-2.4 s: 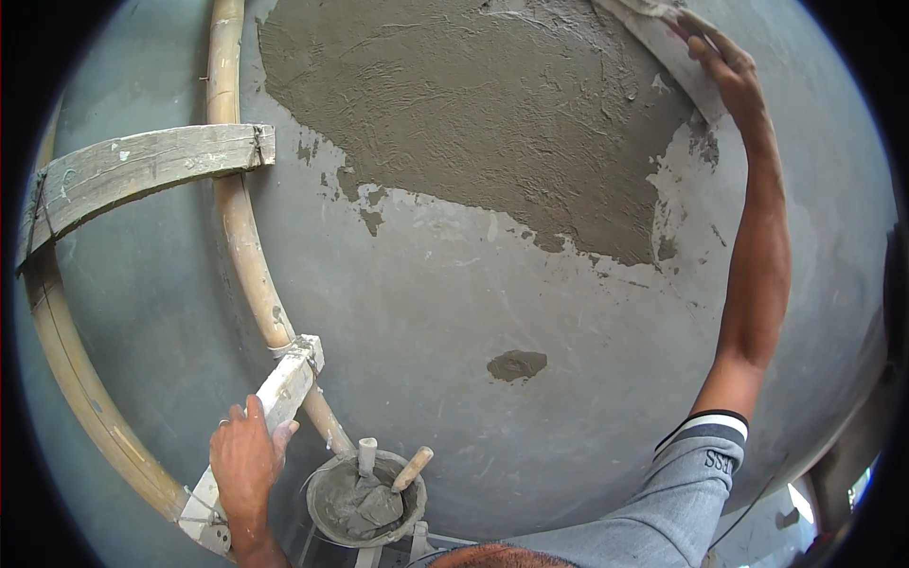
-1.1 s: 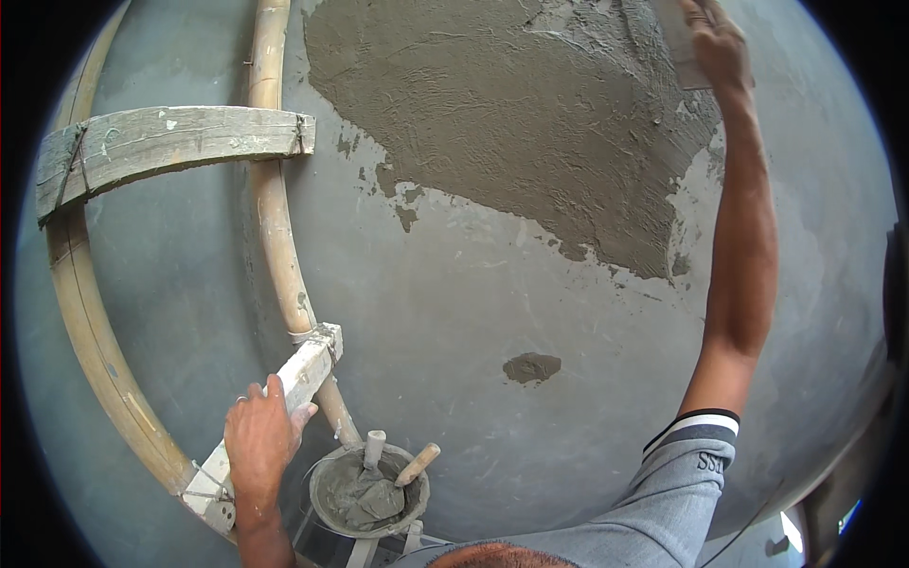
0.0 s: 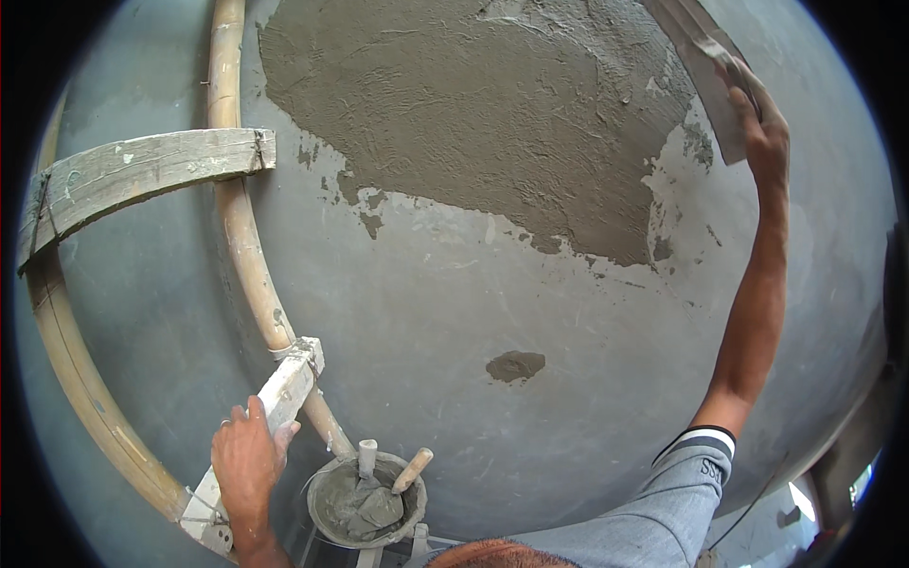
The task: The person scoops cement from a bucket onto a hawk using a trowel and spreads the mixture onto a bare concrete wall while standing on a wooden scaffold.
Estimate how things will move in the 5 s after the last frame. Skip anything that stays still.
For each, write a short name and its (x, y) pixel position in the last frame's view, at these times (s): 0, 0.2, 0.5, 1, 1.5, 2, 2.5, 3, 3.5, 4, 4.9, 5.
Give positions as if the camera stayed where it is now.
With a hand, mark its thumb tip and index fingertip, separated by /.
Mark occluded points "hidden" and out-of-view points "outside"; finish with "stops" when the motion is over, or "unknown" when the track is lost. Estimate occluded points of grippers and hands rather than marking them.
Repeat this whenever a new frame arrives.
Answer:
long flat plastering float: (706, 60) (683, 117) (690, 99) (757, 37) (454, 334) (322, 441) (330, 483) (317, 513) (302, 524) (309, 528) stops
wooden-handled trowel: (392, 494) (392, 494) (392, 494) (392, 494) (392, 494) (392, 494) (392, 494) (388, 497) (386, 498) (359, 514) (390, 505) (387, 489)
left hand: (291, 432)/(254, 417) (285, 435)/(249, 421) (279, 439)/(245, 424) (281, 433)/(248, 419) (409, 471)/(386, 441) (355, 474)/(351, 474) (306, 499)/(303, 483) (308, 531)/(304, 512) (296, 521)/(299, 513) (308, 530)/(308, 520) stops
right hand: (737, 88)/(735, 62) (735, 181)/(737, 146) (734, 147)/(733, 116) (733, 25)/(729, 10) (503, 430)/(512, 402) (402, 506)/(384, 491) (419, 472)/(412, 453) (413, 494)/(407, 480) (420, 498)/(411, 490) (354, 502)/(360, 503) (422, 496)/(416, 498) (426, 476)/(414, 480)

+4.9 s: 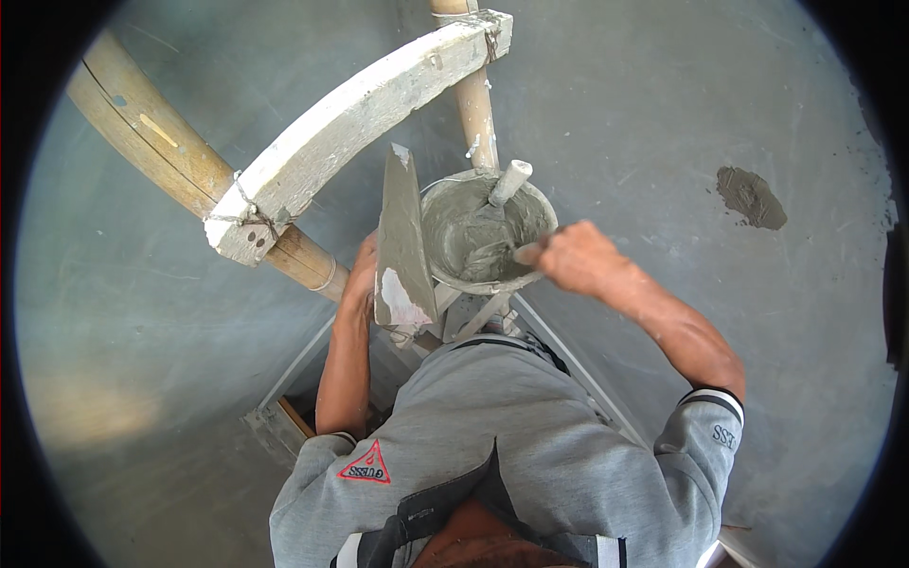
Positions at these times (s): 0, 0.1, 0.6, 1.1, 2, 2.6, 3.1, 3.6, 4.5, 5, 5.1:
long flat plastering float: (403, 237) (405, 237) (403, 236) (406, 236) (402, 236) (391, 233) (409, 231) (465, 231) (436, 240) (441, 240) (444, 240)
wooden-handled trowel: (511, 257) (520, 236) (532, 244) (523, 239) (510, 250) (536, 233) (542, 229) (535, 248) (523, 238) stops
left hand: (400, 238)/(408, 227) (402, 237)/(410, 226) (399, 238)/(407, 227) (403, 236)/(411, 226) (399, 236)/(407, 226) (393, 230)/(396, 217) (389, 227)/(402, 222) (447, 224)/(477, 223) (422, 236)/(452, 234) stops
right hand: (549, 261)/(540, 259) (568, 243)/(552, 237) (569, 249)/(551, 242) (560, 245)/(561, 246) (550, 260)/(553, 255) (577, 256)/(573, 246) (591, 273)/(592, 253) (568, 301)/(581, 276) (571, 229)/(589, 203) (564, 236)/(585, 217) (571, 244)/(585, 237)

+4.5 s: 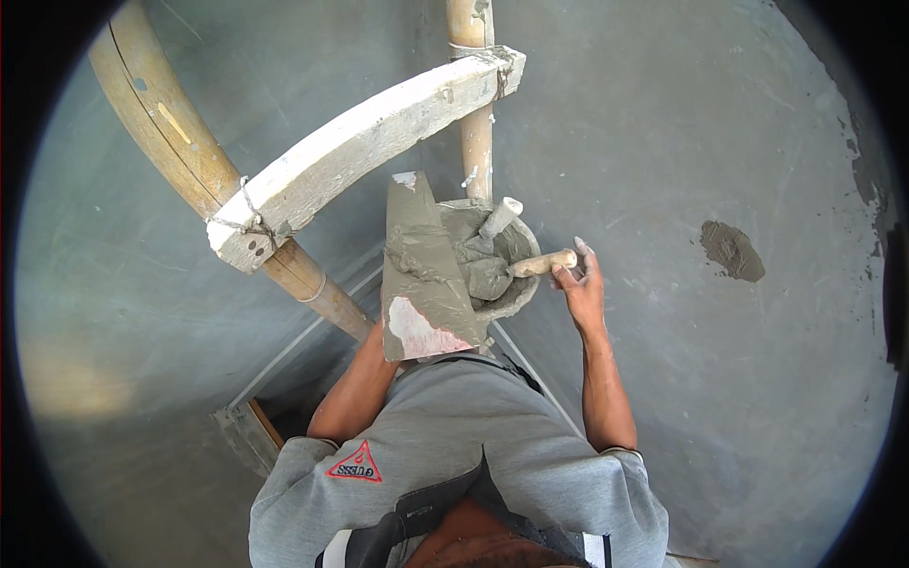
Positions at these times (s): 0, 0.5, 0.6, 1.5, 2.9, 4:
long flat plastering float: (423, 266) (427, 266) (431, 267) (724, 170) hidden hidden
left hand: (410, 260)/(439, 262) (407, 266)/(435, 267) (409, 266)/(439, 266) (719, 183)/(721, 144) unknown
right hand: (554, 266)/(575, 241) (547, 271)/(569, 254) (554, 279)/(567, 274) (704, 311)/(717, 271) unknown

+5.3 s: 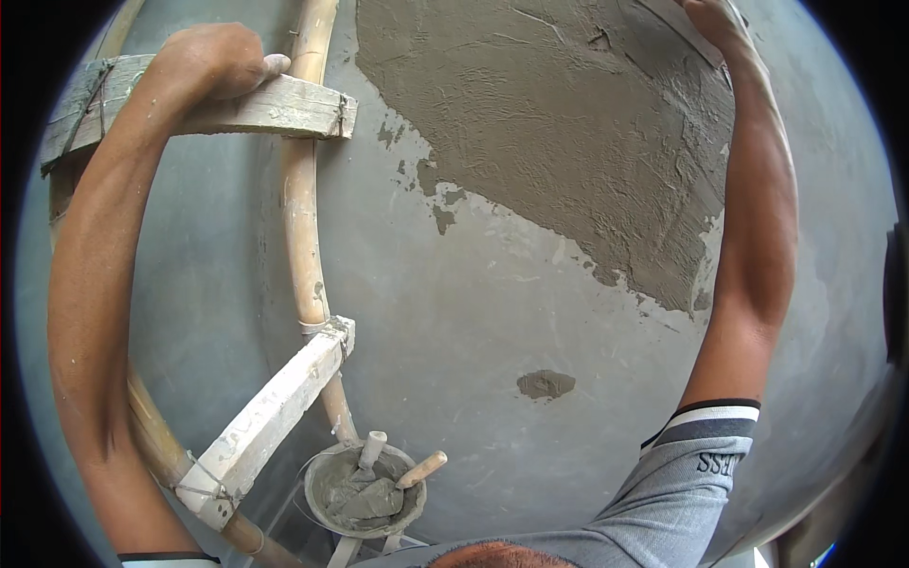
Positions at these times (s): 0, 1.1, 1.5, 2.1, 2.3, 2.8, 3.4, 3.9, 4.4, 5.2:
long flat plastering float: (679, 17) (722, 31) (678, 44) outside outside outside (637, 4) outside (627, 26) outside
right hand: outside (730, 23)/(736, 23) (693, 43)/(695, 43) outside outside outside outside outside (653, 33)/(647, 9) outside

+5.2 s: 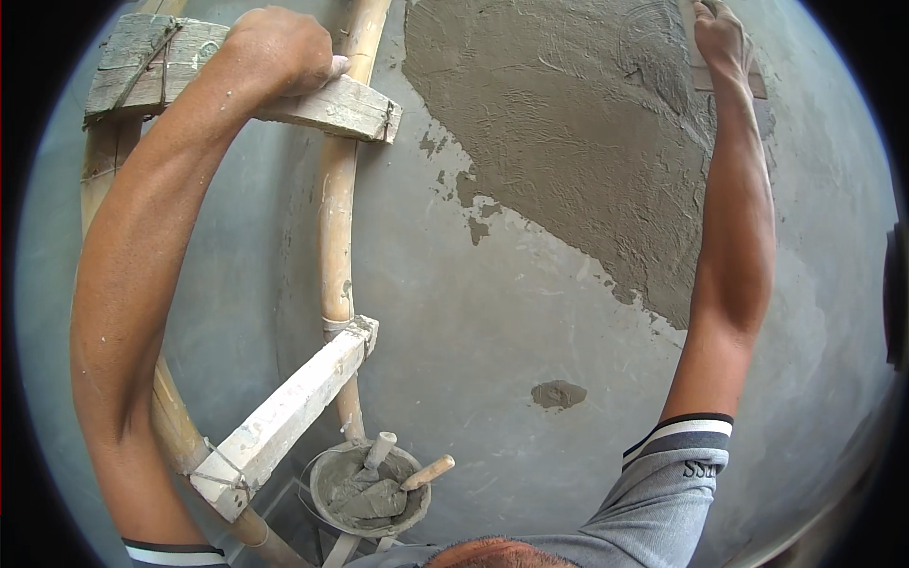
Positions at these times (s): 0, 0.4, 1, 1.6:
long flat plastering float: (710, 26) (598, 6) (612, 27) (605, 3)
right hand: (697, 2)/outside outside (617, 17)/outside outside

